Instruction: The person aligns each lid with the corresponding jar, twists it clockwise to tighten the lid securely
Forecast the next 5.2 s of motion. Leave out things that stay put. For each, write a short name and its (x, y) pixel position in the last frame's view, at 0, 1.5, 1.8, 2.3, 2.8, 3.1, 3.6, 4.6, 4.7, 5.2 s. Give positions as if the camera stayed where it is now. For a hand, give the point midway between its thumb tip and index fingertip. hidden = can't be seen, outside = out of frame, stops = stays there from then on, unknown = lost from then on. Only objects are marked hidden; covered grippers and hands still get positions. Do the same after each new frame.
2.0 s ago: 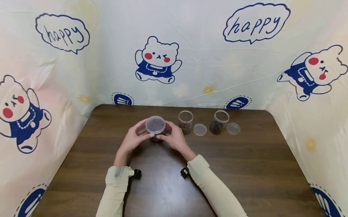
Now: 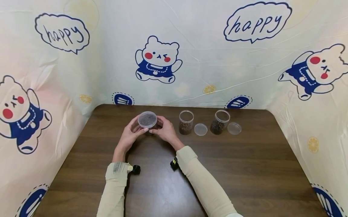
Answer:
left hand: (139, 122) (139, 113) (148, 113) (163, 116) (172, 120) (175, 121) (180, 122) stops
right hand: (147, 124) (154, 133) (162, 137) (182, 135) (192, 130) stops

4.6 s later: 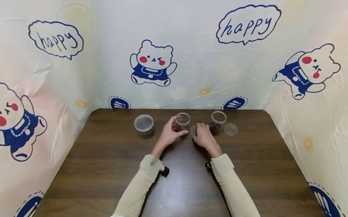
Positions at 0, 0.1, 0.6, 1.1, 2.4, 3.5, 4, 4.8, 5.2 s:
narrow clear jar of brown bits: (183, 124) (182, 124) (181, 124) (181, 132) (180, 148) stops
small translucent round lid: (194, 131) (194, 131) (193, 132) (194, 138) (194, 153) (197, 151) (197, 152) (194, 144) (187, 142)
left hand: (179, 124) (180, 124) (179, 124) (179, 132) (177, 149) stops
right hand: (190, 130) (190, 131) (188, 131) (189, 137) (189, 154) (192, 152) (191, 151) (185, 145) (178, 142)

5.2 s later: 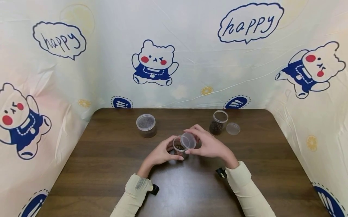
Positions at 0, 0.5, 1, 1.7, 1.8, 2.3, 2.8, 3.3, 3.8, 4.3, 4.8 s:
small translucent round lid: (188, 141) (183, 141) stops

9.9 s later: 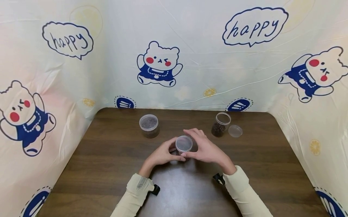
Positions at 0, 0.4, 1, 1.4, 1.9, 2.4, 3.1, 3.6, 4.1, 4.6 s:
narrow clear jar of brown bits: (184, 149) (184, 150) (184, 149) (184, 150) (184, 149) (184, 150) (184, 149) (184, 148) (185, 142) (188, 133)
small translucent round lid: (184, 143) (184, 143) (184, 143) (184, 144) (184, 143) (184, 143) (184, 143) (185, 143) (186, 136) (189, 127)
left hand: (181, 150) (180, 150) (181, 150) (181, 150) (181, 150) (180, 150) (177, 150) (177, 149) (178, 142) (182, 133)
right hand: (177, 144) (177, 145) (176, 145) (176, 145) (176, 145) (177, 146) (180, 153) (181, 153) (183, 146) (186, 137)

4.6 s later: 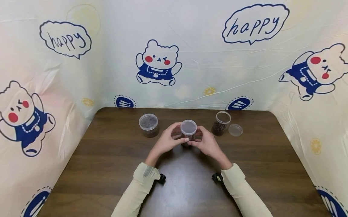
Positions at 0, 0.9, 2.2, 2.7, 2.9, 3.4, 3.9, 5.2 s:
narrow clear jar of brown bits: (188, 133) (186, 124) stops
small translucent round lid: (189, 127) (187, 118) stops
left hand: (182, 132) (180, 122) (180, 124) (179, 123) (179, 120) (182, 114) (196, 112) (217, 120)
right hand: (186, 136) (184, 126) (185, 128) (185, 128) (185, 127) (189, 126) (200, 120) (231, 123)

